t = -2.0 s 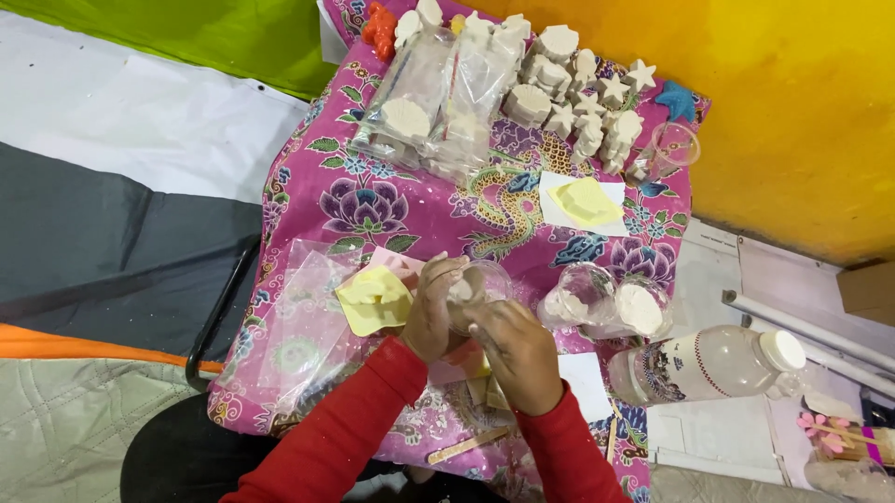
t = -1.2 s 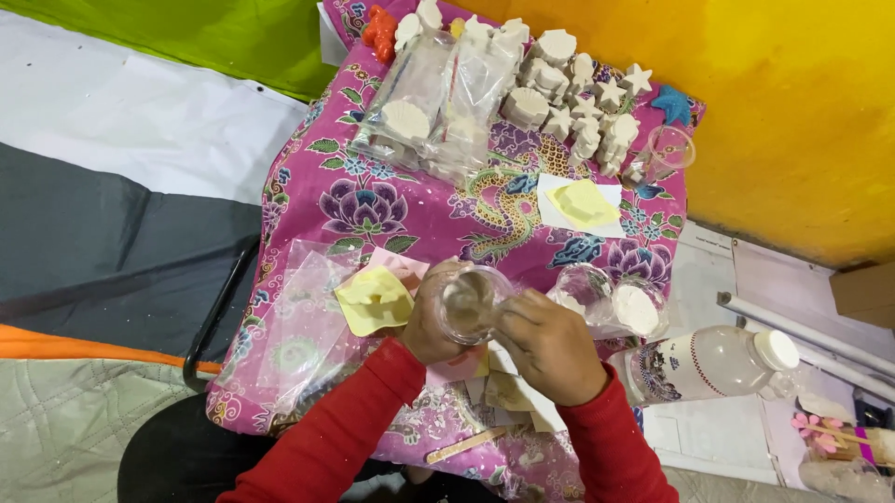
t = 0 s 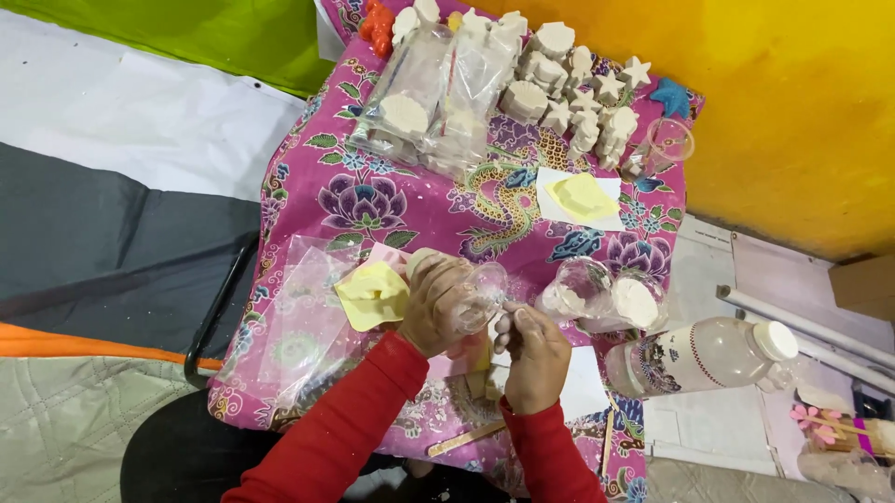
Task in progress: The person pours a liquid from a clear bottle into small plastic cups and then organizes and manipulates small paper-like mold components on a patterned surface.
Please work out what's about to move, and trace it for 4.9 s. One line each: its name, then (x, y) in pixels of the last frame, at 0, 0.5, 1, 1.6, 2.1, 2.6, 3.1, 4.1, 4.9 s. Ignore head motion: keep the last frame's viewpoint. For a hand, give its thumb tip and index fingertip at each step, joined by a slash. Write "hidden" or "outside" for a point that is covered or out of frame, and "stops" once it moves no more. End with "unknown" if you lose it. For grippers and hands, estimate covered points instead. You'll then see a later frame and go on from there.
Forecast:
clear plastic cup of plaster mix: (463, 291) (463, 291) (465, 291) (469, 292) (464, 292) (465, 291) (464, 292) (443, 266) (438, 265)
plastic spoon: (492, 300) (493, 302) (488, 303) (472, 304) (491, 302) (489, 302) (483, 310) (464, 286) (461, 281)
pink square silicone mold: (456, 358) (456, 358) (456, 358) (456, 358) (456, 358) (456, 358) (456, 358) (456, 358) (458, 319)
left hand: (491, 334)/(470, 290) (493, 330)/(470, 287) (494, 309)/(465, 283) (480, 296)/(454, 272) (491, 303)/(467, 280) (491, 305)/(466, 282) (493, 310)/(467, 285) (469, 276)/(420, 248) (464, 267)/(414, 251)
right hand: (524, 316)/(510, 305) (509, 316)/(502, 304) (511, 318)/(500, 305) (477, 312)/(472, 311) (517, 309)/(502, 303) (522, 309)/(507, 308) (501, 318)/(488, 313) (489, 321)/(496, 312) (480, 308)/(484, 301)

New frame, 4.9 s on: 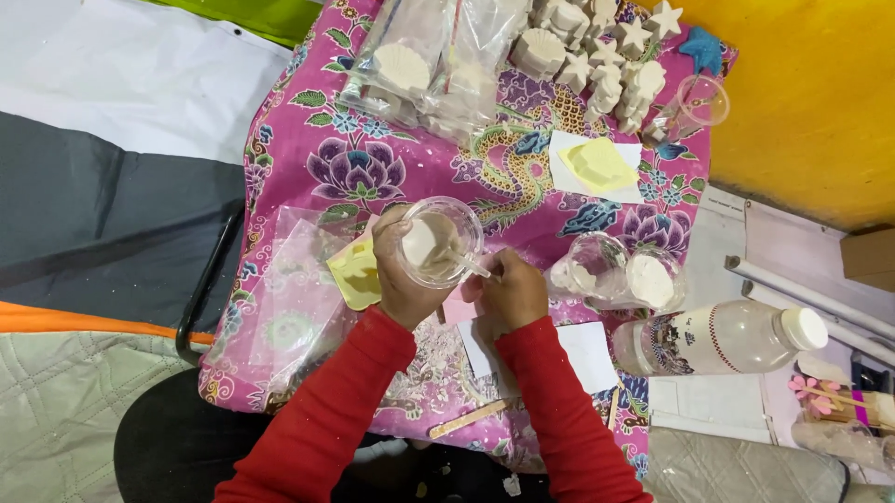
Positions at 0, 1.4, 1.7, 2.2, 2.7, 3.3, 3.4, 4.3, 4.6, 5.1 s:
clear plastic cup of plaster mix: (438, 242) (464, 264) (462, 260) (461, 253) (456, 252) (454, 258) (459, 261) (466, 265) (459, 255) (406, 224)
plastic spoon: (463, 260) (488, 273) (494, 272) (464, 276) (452, 252) (484, 266) (489, 272) (486, 275) (498, 268) (526, 281)
left hand: (467, 243)/(410, 227) (497, 283)/(473, 267) (493, 283)/(460, 252) (474, 279)/(441, 235) (479, 282)/(435, 228) (489, 276)/(472, 254) (483, 271)/(477, 259) (491, 275)/(456, 241) (487, 269)/(446, 227) (450, 231)/(367, 195)
right hand: (484, 283)/(488, 275) (515, 286)/(500, 279) (520, 284)/(508, 271) (469, 288)/(463, 280) (468, 269)/(463, 266) (507, 281)/(492, 271) (507, 290)/(495, 276) (544, 293)/(529, 284) (562, 286)/(545, 277) (596, 304)/(581, 294)

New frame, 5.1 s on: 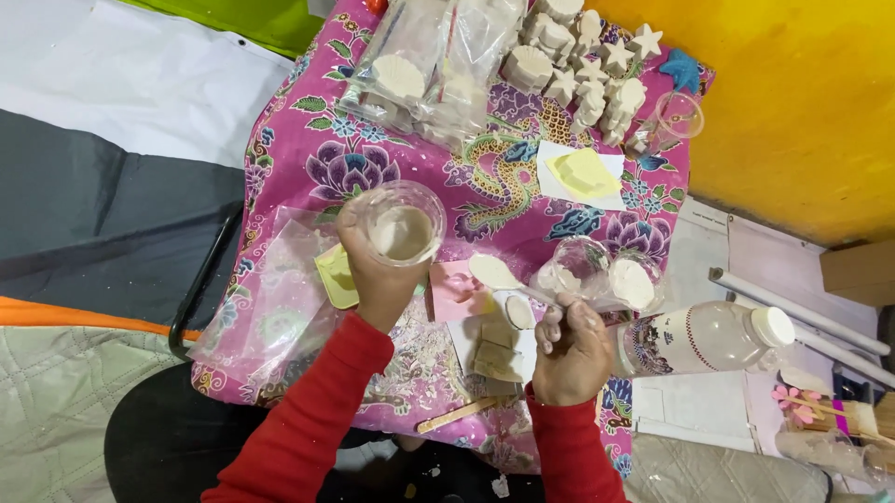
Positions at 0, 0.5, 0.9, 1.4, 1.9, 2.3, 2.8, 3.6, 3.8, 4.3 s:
clear plastic cup of plaster mix: (400, 226) (413, 243) (415, 261) (431, 277) (430, 282) (436, 277) (408, 258) (408, 260) (412, 261) (430, 279)
plastic spoon: (513, 284) (499, 295) (480, 303) (527, 299) (470, 304) (464, 294) (514, 283) (495, 292) (499, 291) (463, 298)
left hand: (441, 235)/(363, 198) (453, 266)/(376, 207) (449, 288)/(380, 224) (467, 303)/(414, 240) (465, 300)/(455, 279) (469, 293)/(437, 255) (443, 271)/(373, 227) (445, 270)/(375, 231) (448, 270)/(380, 232) (456, 284)/(450, 270)
right hand: (579, 305)/(565, 296) (538, 312)/(527, 306) (502, 333)/(492, 328) (593, 334)/(582, 329) (494, 311)/(482, 305) (515, 307)/(503, 301) (581, 308)/(570, 298) (543, 309)/(530, 304) (558, 308)/(545, 304) (481, 310)/(471, 303)

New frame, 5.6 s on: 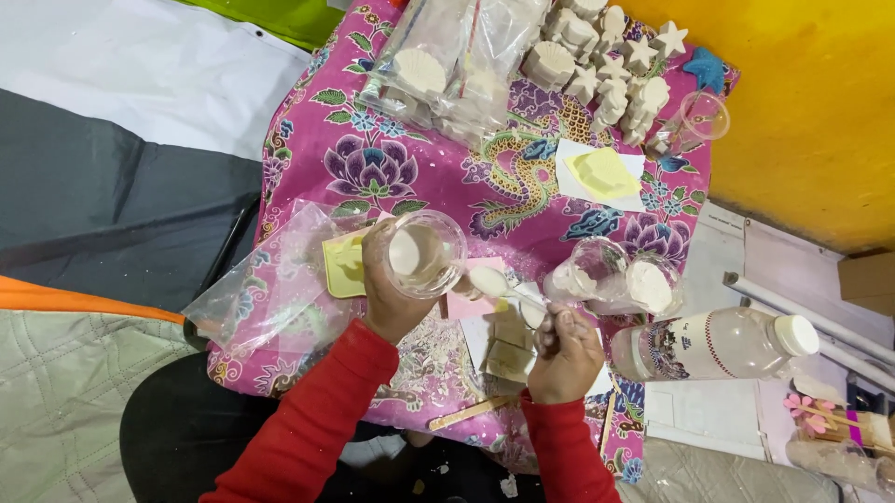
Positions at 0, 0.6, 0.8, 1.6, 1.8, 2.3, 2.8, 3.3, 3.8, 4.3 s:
clear plastic cup of plaster mix: (422, 254) (423, 257) (431, 261) (448, 278) (447, 279) (428, 260) (430, 261) (434, 264) (436, 278) (440, 278)
plastic spoon: (510, 291) (499, 294) (508, 290) (484, 295) (487, 299) (527, 285) (507, 295) (528, 285) (467, 302) (481, 300)
left hand: (456, 261)/(392, 227) (457, 258)/(395, 226) (460, 264)/(410, 233) (468, 288)/(477, 283) (471, 286)/(469, 273) (458, 265)/(404, 235) (457, 262)/(405, 234) (458, 273)/(412, 241) (471, 295)/(466, 287) (468, 286)/(453, 268)
right hand: (568, 312)/(556, 307) (538, 313)/(525, 307) (565, 308)/(552, 301) (510, 302)/(498, 296) (515, 301)/(503, 298) (591, 308)/(579, 302) (534, 324)/(524, 318) (584, 315)/(574, 309) (482, 307)/(471, 298) (525, 309)/(512, 303)

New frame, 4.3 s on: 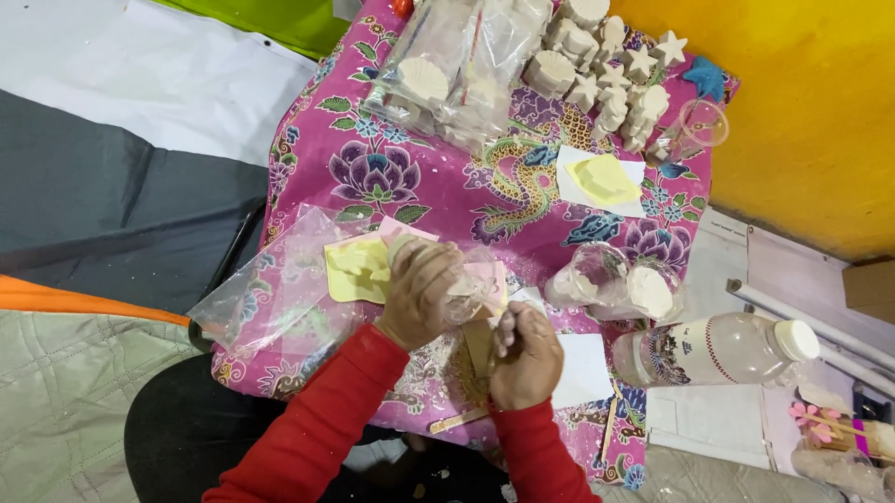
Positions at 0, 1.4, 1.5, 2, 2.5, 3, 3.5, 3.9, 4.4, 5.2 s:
clear plastic cup of plaster mix: (445, 279) (435, 271) (439, 274) (440, 281) (442, 278) (423, 256) (422, 257) (424, 260) (439, 272) (425, 261)
plastic spoon: (485, 302) (536, 291) (528, 298) (471, 307) (483, 302) (517, 289) (490, 302) (516, 285) (461, 282) (422, 292)
left hand: (472, 288)/(457, 270) (461, 264)/(417, 246) (467, 274)/(433, 254) (473, 302)/(473, 292) (468, 285)/(455, 271) (453, 256)/(394, 234) (454, 260)/(394, 236) (453, 260)/(399, 237) (470, 287)/(424, 250) (448, 263)/(398, 239)
right hand: (529, 310)/(515, 305) (597, 320)/(584, 315) (596, 330)/(581, 323) (492, 312)/(476, 306) (526, 312)/(515, 307) (565, 315)/(552, 310) (514, 338)/(500, 329) (570, 310)/(557, 309) (491, 313)/(479, 285) (502, 276)/(502, 257)

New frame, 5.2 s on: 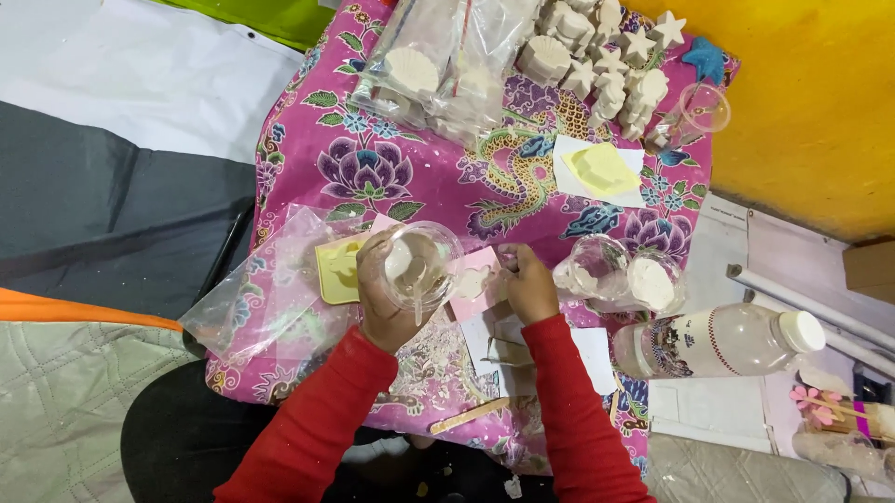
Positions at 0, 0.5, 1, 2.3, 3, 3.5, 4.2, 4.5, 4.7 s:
clear plastic cup of plaster mix: (421, 264) (423, 264) (423, 264) (445, 288) (462, 280) (449, 258) (453, 264) (446, 255) (428, 244)
plastic spoon: (418, 296) (422, 298) (421, 296) (466, 306) hidden hidden hidden (494, 275) (521, 271)
pink square silicone mold: (475, 281) (482, 278) (481, 280) (499, 260) stops
left hand: (445, 265)/(392, 242) (447, 267)/(395, 243) (448, 265)/(394, 241) (467, 294)/(430, 282) (487, 308)/(456, 252) (473, 283)/(463, 276) (490, 288)/(501, 286) (482, 273)/(480, 250) (446, 245)/(420, 219)
right hand: (502, 275)/(502, 255) (513, 272)/(515, 253) (505, 283)/(508, 273) (463, 313)/(460, 275) (483, 297)/(470, 289) (489, 296)/(481, 285) (514, 298)/(507, 278) (539, 296)/(530, 281) (571, 304)/(562, 290)

